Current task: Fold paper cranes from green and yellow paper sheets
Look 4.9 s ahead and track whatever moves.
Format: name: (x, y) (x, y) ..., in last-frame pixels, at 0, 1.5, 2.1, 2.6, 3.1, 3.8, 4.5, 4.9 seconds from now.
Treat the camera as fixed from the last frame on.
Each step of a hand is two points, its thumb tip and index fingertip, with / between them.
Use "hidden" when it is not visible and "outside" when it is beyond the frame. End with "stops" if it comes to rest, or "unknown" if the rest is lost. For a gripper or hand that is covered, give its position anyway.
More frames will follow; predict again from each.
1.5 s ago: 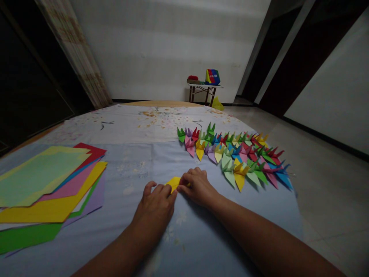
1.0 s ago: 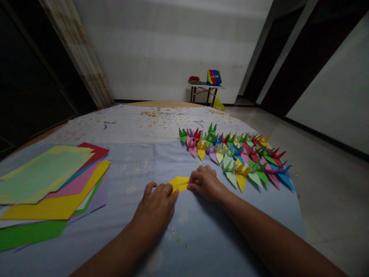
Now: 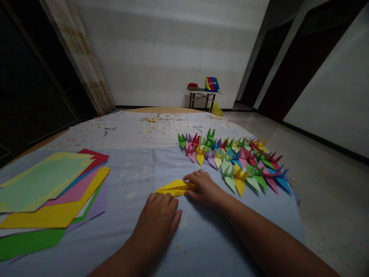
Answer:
left hand: (180, 209)/(178, 210) (170, 202)/(180, 197) (174, 196)/(177, 196) (174, 203)/(176, 202) (175, 195)/(174, 201) (174, 195)/(172, 200) (174, 192)/(171, 200) (174, 195)/(173, 201)
right hand: (187, 194)/(184, 182) (182, 201)/(178, 197) (180, 198)/(176, 197) (180, 199)/(181, 196) (180, 194)/(181, 195) (181, 192)/(182, 194) (180, 194)/(182, 194) (180, 196)/(182, 195)

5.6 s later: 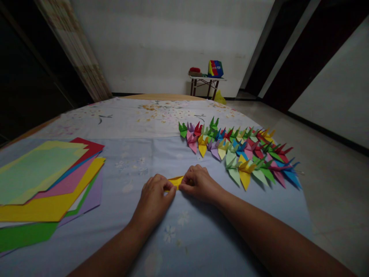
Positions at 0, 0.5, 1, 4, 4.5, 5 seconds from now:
partly folded yellow paper crane: (176, 182) (175, 183) (178, 183) (178, 181) (178, 180) (167, 186)
left hand: (174, 187)/(172, 193) (173, 186)/(170, 184) (171, 188)/(170, 187) (169, 185)/(169, 184) stops
right hand: (180, 186)/(183, 188) (180, 186)/(183, 182) (186, 185)/(189, 182) unknown

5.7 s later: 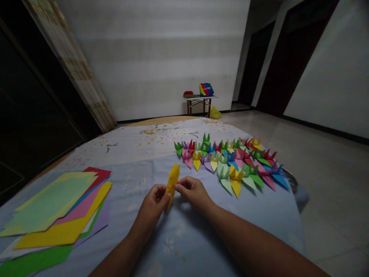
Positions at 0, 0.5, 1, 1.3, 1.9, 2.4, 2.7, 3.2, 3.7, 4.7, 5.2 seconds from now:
partly folded yellow paper crane: (172, 184) (175, 185) (172, 183) (171, 184) (168, 180) (168, 176) (169, 178) (170, 178) (173, 181) (170, 182) (171, 184)
left hand: (174, 192)/(170, 191) (176, 187)/(175, 184) (172, 184)/(173, 183) (169, 184)/(170, 187) (170, 184)/(171, 186) (170, 187)/(175, 181) (172, 187)/(175, 183) (170, 185)/(170, 182) (165, 181)/(163, 179) (175, 189)/(173, 185) (170, 185)/(171, 184)
right hand: (174, 186)/(177, 188) (177, 183)/(180, 186) (172, 181)/(177, 184) (171, 184)/(174, 185) (172, 183)/(173, 185) (171, 184)/(169, 182) (172, 182)/(173, 182) (173, 179)/(173, 180) (174, 175)/(177, 180) (173, 182)/(175, 183) (173, 180)/(175, 182)

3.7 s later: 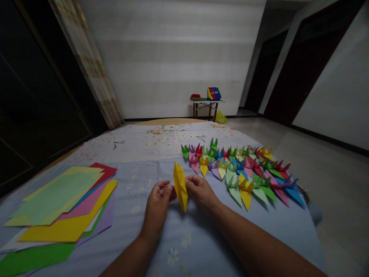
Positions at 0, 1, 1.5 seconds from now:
left hand: (172, 185)/(170, 182) (182, 194)/(181, 190) (178, 189)/(178, 188)

